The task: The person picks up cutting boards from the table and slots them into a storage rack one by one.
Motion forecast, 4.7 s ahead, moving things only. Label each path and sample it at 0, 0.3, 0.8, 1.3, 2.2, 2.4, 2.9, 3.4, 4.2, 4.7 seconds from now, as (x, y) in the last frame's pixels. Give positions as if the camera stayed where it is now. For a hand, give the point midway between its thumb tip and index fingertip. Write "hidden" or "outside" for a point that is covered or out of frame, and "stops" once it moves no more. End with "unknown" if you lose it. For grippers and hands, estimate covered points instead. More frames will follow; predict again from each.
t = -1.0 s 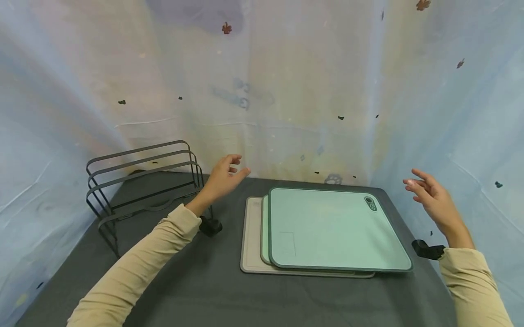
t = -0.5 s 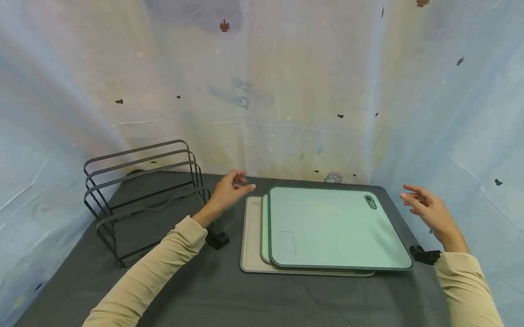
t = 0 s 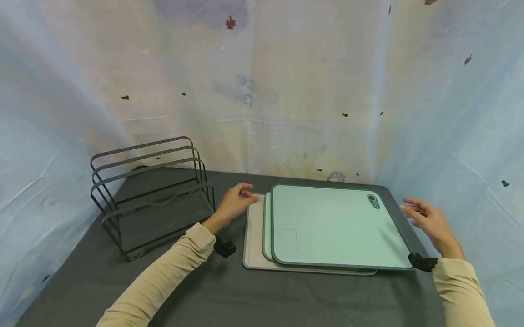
left hand: (252, 192) (254, 200) (259, 214) (264, 221) (271, 222) stops
right hand: (400, 206) (397, 213) (396, 222) (397, 231) (395, 235) stops

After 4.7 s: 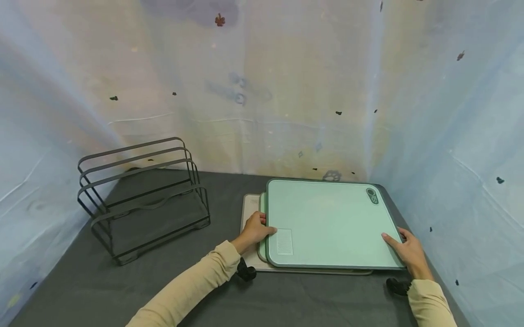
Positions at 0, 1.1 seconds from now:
large teal cutting board with dark rim: (332, 223) (320, 215)
left hand: (268, 224) (255, 208)

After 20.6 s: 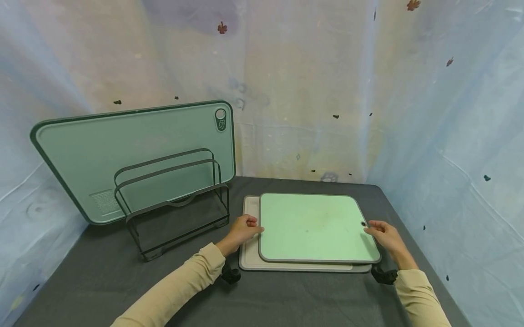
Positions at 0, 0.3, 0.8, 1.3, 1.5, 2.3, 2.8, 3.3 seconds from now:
right hand: (365, 224) (366, 228) (365, 230) (362, 233) stops

